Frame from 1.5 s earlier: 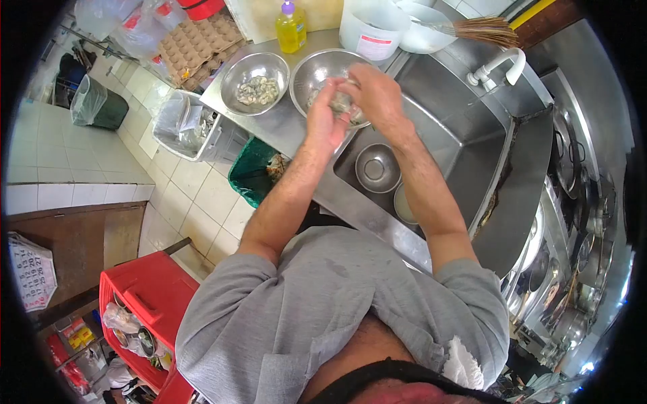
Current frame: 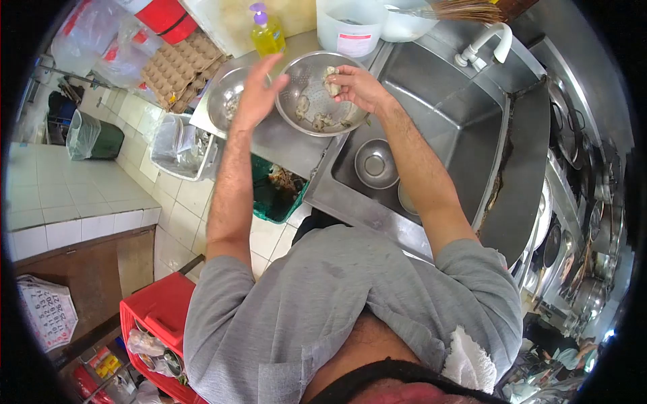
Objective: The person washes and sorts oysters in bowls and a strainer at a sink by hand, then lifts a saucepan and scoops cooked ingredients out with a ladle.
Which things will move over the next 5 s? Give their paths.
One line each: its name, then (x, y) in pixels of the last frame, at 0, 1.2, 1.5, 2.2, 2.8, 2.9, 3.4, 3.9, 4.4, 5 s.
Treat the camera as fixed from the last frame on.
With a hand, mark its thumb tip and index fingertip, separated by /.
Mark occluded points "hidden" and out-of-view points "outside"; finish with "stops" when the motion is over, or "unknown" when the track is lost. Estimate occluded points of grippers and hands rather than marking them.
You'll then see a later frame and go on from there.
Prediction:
handful of shucked oysters: (332, 82) (469, 86) (466, 90) (468, 88) (465, 92) (465, 92) (462, 92) (454, 92) (446, 98) (422, 127)
left hand: (281, 79)/(273, 54) (468, 77)/(466, 73) (467, 82)/(466, 73) (458, 63)/(469, 72) (463, 78)/(463, 77) (461, 78)/(462, 77) (466, 84)/(466, 79) (451, 80)/(451, 77) (442, 89)/(440, 85) (429, 117)/(432, 113)
right hand: (331, 77)/(327, 76) (467, 87)/(467, 85) (469, 91)/(470, 87) (469, 86)/(469, 86) (464, 91)/(466, 87) (464, 92)/(468, 87) (470, 87)/(467, 87) (464, 94)/(464, 88) (457, 99)/(457, 97) (441, 114)/(442, 108)

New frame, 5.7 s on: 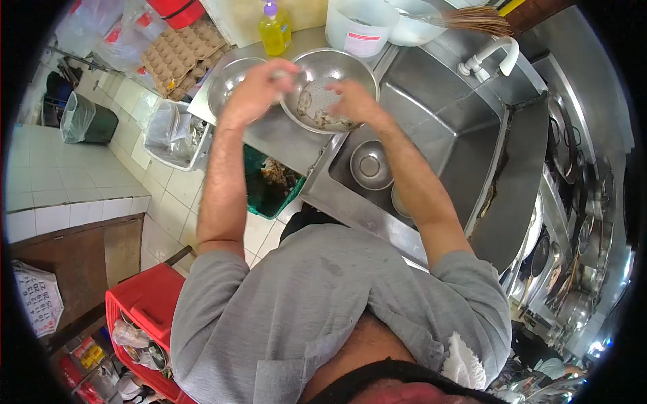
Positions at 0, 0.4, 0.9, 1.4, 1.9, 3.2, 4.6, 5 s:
shucked oyster: (303, 102) (303, 102) (365, 90) (432, 85) (475, 97) (435, 107) hidden hidden
shucked oyster: (322, 118) (353, 107) (407, 90) (465, 99) (478, 103) (453, 119) hidden (247, 75)
left hand: (293, 85)/(296, 76) (274, 82)/(278, 68) (309, 107)/(311, 102) (436, 88)/(436, 85) (480, 98)/(481, 97) (443, 108)/(442, 103) (250, 85)/(252, 81) (236, 82)/(230, 75)
right hand: (332, 103)/(330, 87) (323, 114)/(321, 103) (413, 80)/(407, 72) (472, 88)/(469, 87) (480, 100)/(478, 101) (457, 106)/(454, 104) (302, 72)/(305, 70) (251, 75)/(249, 68)

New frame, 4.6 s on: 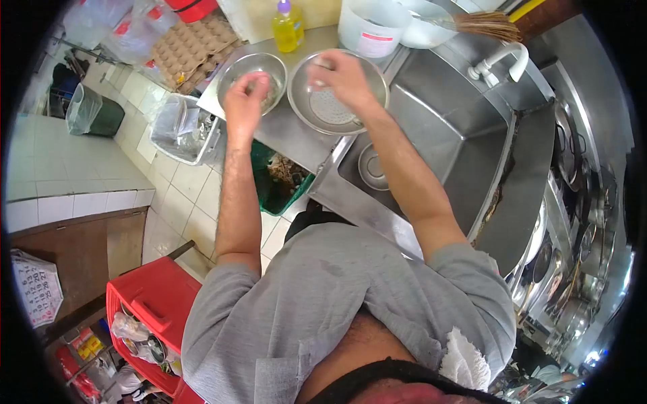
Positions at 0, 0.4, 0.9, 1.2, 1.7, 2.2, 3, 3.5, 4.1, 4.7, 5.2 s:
steel perforated strainer bowl: (337, 94) (337, 94) (337, 94) (337, 94) (337, 94) (337, 94) (337, 94) (337, 94) (401, 168) (410, 170) (410, 170)
small steel bowl: (253, 83) (253, 83) (253, 83) (253, 83) (253, 83) (253, 83) (253, 88) (256, 101) (300, 95) (348, 99) (337, 105)
pile of shucked oysters: (261, 89) (261, 89) (261, 89) (261, 89) (261, 89) (261, 89) (258, 91) (261, 104) (305, 97) (355, 102) (348, 106)
left hand: (264, 81)/(265, 77) (248, 77)/(242, 70) (246, 75)/(242, 68) (245, 86)/(239, 79) (300, 101)/(298, 92) (245, 102)/(237, 95) (253, 111)/(243, 104) (253, 127)/(244, 116) (288, 125)/(276, 105) (334, 124)/(320, 97) (327, 132)/(312, 107)
right hand: (316, 70)/(319, 68) (264, 71)/(262, 63) (258, 78)/(263, 73) (351, 108)/(349, 105) (365, 95)/(359, 90) (472, 99)/(469, 96) (317, 59)/(320, 56) (309, 77)/(314, 55) (428, 170)/(432, 158) (487, 85)/(484, 82) (458, 109)/(459, 106)

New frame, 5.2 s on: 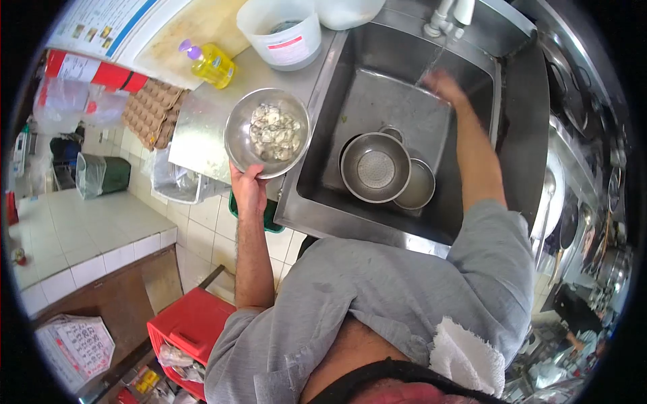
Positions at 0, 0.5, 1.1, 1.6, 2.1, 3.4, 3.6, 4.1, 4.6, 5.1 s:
steel perforated strainer bowl: (375, 168) (390, 174) (386, 147) (391, 139) (381, 149) (364, 165) (365, 164) (357, 162) (353, 152) (353, 163)
small steel bowl: (267, 133) (300, 121) (370, 109) (245, 121) (244, 130) (238, 131) stops
pile of shucked oysters: (275, 131) (305, 124) (374, 145) (393, 140) (382, 144) (371, 156) (369, 155) (359, 150) (359, 144) (358, 152)
left hand: (260, 167)/(242, 145) (281, 157)/(263, 121) (330, 130)/(351, 109) (247, 152)/(222, 135) (245, 159)/(224, 145) (352, 148)/(351, 144) (352, 144)/(352, 138) (327, 146)/(324, 142) (243, 215)/(235, 197) (331, 193)/(333, 186)
right hand: (422, 78)/(426, 74) (417, 160)/(417, 148) (409, 163)/(413, 138) (415, 162)/(421, 146) (411, 164)/(417, 150) (395, 183)/(399, 160) (395, 180)/(398, 161) (390, 176)/(392, 157) (389, 170)/(393, 149) (387, 180)/(389, 161)

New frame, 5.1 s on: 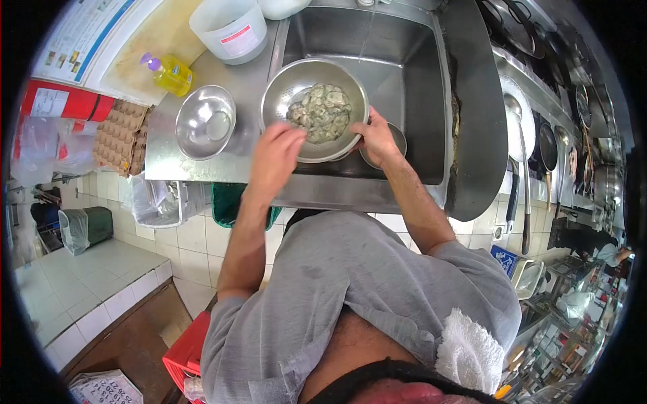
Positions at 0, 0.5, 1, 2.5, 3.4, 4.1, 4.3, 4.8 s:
steel perforated strainer bowl: (314, 110) (309, 116) (310, 117) (322, 101) (338, 81) (388, 85) (404, 94) (388, 72)
pile of shucked oysters: (319, 112) (319, 115) (324, 122) (327, 105) (341, 85) (392, 92) (407, 102) (394, 77)
left hand: (302, 143)/(302, 136) (332, 116)/(332, 112) (321, 107)/(316, 106) (220, 191)/(221, 191) (231, 165)/(230, 164) (365, 32)/(368, 31) (387, 19)/(386, 21) (393, 88)/(409, 80)
right hand: (352, 127)/(350, 111) (347, 131)/(345, 114) (348, 132)/(346, 116) (355, 117)/(357, 103) (372, 103)/(374, 87) (408, 112)/(413, 100) (422, 122)/(427, 113) (409, 99)/(414, 87)

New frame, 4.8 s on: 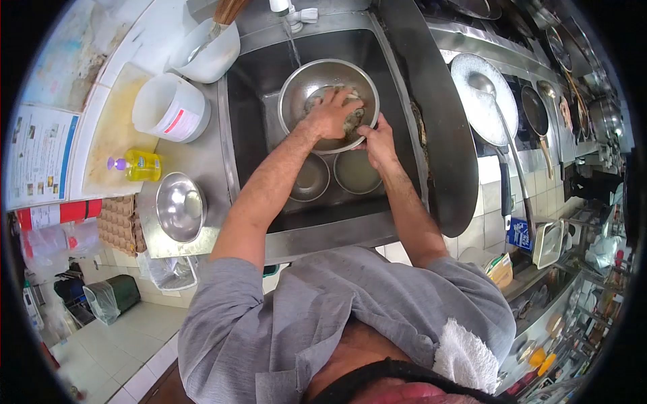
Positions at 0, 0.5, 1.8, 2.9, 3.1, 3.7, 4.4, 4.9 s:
steel perforated strainer bowl: (329, 106) (325, 87) (313, 76) (316, 76) (320, 86) (309, 130) (297, 130) (296, 137)
small steel bowl: (180, 206) (180, 206) (180, 206) (180, 206) (180, 206) (180, 206) (163, 206) (158, 212)
pile of shucked oysters: (337, 109) (321, 92) (313, 83) (317, 85) (317, 98) (304, 139) (289, 142) (293, 148)
left hand: (340, 120)/(355, 106) (316, 56)/(313, 52) (310, 58)/(307, 53) (280, 66)/(278, 59) (258, 117)/(260, 114) (180, 249)/(195, 245) (173, 236)/(172, 239) (166, 234)/(168, 240)
right hand: (359, 128)/(362, 112) (349, 108)/(353, 94) (339, 97)/(344, 81) (338, 97)/(344, 83) (341, 109)/(349, 96) (339, 149)/(341, 134) (322, 156)/(326, 142) (328, 159)/(335, 144)

